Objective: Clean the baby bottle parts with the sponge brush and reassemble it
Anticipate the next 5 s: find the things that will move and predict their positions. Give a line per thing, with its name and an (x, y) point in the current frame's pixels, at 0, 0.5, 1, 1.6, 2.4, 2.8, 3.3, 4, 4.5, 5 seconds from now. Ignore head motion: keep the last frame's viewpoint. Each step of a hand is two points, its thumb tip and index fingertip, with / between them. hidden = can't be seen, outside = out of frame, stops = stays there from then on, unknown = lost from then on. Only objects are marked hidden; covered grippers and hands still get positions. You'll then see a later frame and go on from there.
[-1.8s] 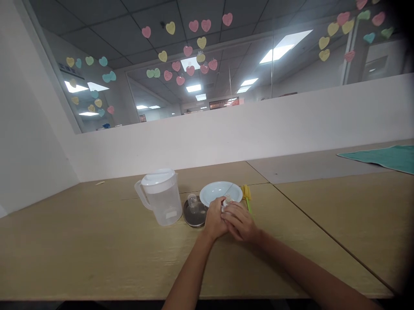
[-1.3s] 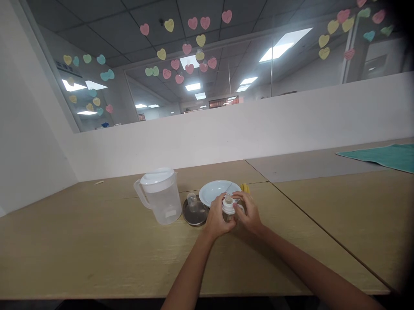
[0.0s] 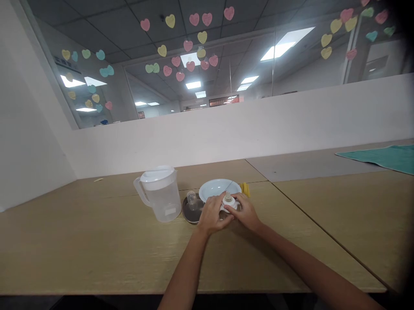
clear dome bottle cap: (192, 199) hidden hidden (201, 193) (225, 199) (225, 197) (225, 196) (225, 199) (226, 199) (222, 198)
left hand: (229, 214)/(225, 193) (198, 203)/(195, 191) (197, 205)/(194, 194) (207, 197)/(199, 189) (226, 206)/(224, 192) (227, 206)/(219, 190) (227, 205)/(221, 190) (227, 206)/(220, 191) (228, 208)/(217, 188) (229, 210)/(220, 192)
right hand: (226, 205)/(229, 199) (226, 207)/(228, 199) (229, 210)/(227, 196) (224, 213)/(225, 197) (226, 210)/(228, 189) (226, 209)/(228, 189) (226, 210)/(229, 190) (225, 209)/(228, 196) (234, 205)/(233, 190) (223, 194)/(218, 190)

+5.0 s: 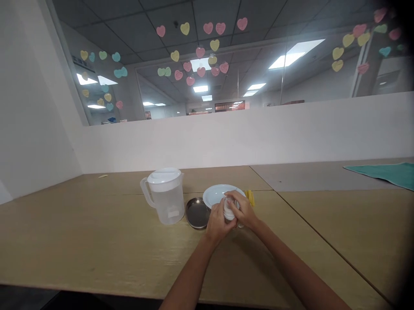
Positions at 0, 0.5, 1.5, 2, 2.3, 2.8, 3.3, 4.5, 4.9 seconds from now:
clear dome bottle cap: (229, 204) (245, 191) hidden hidden hidden hidden hidden hidden hidden
white bottle collar ring: (229, 212) (230, 209) (230, 210) (231, 209) (232, 208) (237, 196) (251, 182) (238, 194) (242, 194)
clear silicone nipple: hidden (230, 203) (231, 203) (231, 203) (232, 205) (239, 195) (259, 183) hidden hidden
right hand: (229, 200)/(224, 195) (242, 192)/(244, 183) (229, 199)/(228, 200) (237, 208)/(230, 188) (237, 207)/(229, 190) (237, 201)/(232, 190) (254, 182)/(248, 177) (236, 196)/(238, 191) (240, 192)/(240, 190)

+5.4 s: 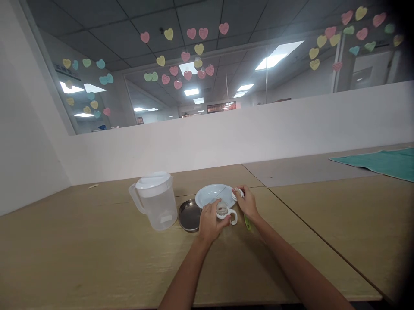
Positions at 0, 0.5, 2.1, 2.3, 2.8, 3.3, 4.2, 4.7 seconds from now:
translucent plastic pitcher: (157, 201) (157, 201) (157, 201) (157, 201) (158, 196) (182, 191) (190, 187) (193, 189)
white bottle collar ring: (237, 195) (238, 196) hidden (238, 201) (231, 201) hidden hidden hidden
left hand: (229, 215)/(221, 200) (228, 215)/(221, 200) (220, 210)/(207, 193) (186, 198)/(161, 199) (173, 200)/(144, 205) (191, 202)/(170, 194) (195, 204)/(170, 196) (194, 204)/(175, 195)

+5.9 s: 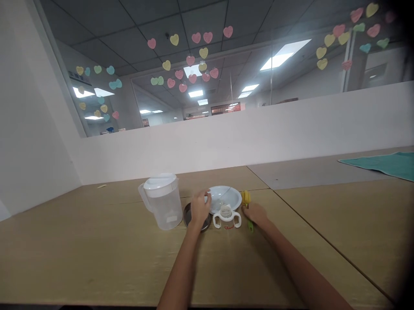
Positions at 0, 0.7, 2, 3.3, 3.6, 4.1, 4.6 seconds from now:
yellow sponge brush with green handle: (247, 202) (245, 201) (246, 198) (221, 196) (225, 191) (221, 193) (231, 191)
clear silicone nipple: hidden hidden (198, 196) (203, 203) (201, 199) (203, 198) (194, 200)
left hand: (208, 197)/(208, 193) (223, 203)/(225, 202) (202, 195)/(194, 190) (207, 201)/(206, 200) (204, 199)/(202, 196) (206, 199)/(205, 198) (195, 198)/(193, 200)
right hand: (243, 205)/(247, 211) (241, 212)/(243, 213) (247, 205)/(246, 205) (239, 200)/(233, 199) (242, 198)/(236, 195) (240, 200)/(234, 198) (244, 198)/(240, 195)

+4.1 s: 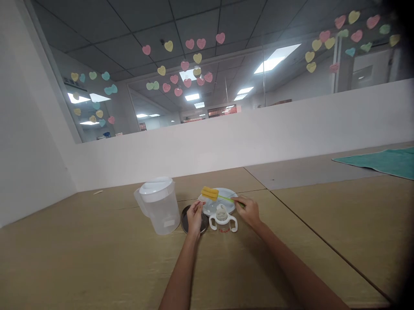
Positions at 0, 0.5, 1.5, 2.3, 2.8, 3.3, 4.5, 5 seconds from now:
yellow sponge brush with green handle: (218, 195) (229, 193) (224, 202) (224, 203) (219, 201) (217, 205) (227, 197) (231, 194)
clear dome bottle cap: hidden hidden hidden hidden (200, 202) (198, 203) (193, 210) (190, 210)
clear silicone nipple: (201, 201) (192, 203) hidden hidden hidden hidden hidden hidden
left hand: (204, 202)/(202, 201) (193, 202)/(191, 203) (200, 207)/(200, 208) (209, 210)/(211, 203) (203, 204)/(199, 193) (201, 201)/(199, 195) (193, 211)/(194, 209) (215, 204)/(219, 203)
right hand: (238, 202)/(231, 200) (242, 200)/(237, 197) (238, 201)/(235, 204) (238, 203)/(234, 205) (239, 202)/(233, 202) (236, 204)/(232, 201) (244, 202)/(238, 200) (248, 202)/(243, 199)

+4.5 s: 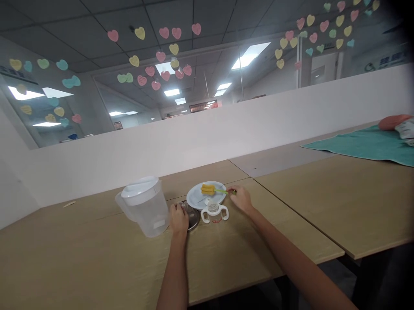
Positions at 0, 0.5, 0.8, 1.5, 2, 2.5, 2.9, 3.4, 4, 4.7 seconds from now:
yellow sponge brush with green handle: (215, 190) (219, 187) (219, 187) (218, 187) (218, 187) (218, 188) (210, 189) (220, 180) stops
thin bottle straw with weight: hidden hidden hidden hidden hidden hidden (192, 193) (191, 203) (191, 215) hidden
left hand: (183, 209)/(183, 207) (204, 199)/(208, 197) (211, 201)/(211, 201) (212, 197)/(210, 195) (205, 205)/(206, 193) (210, 197)/(209, 198) (193, 194)/(190, 188) (182, 204)/(182, 203) (182, 207)/(183, 207) (208, 199)/(208, 200)

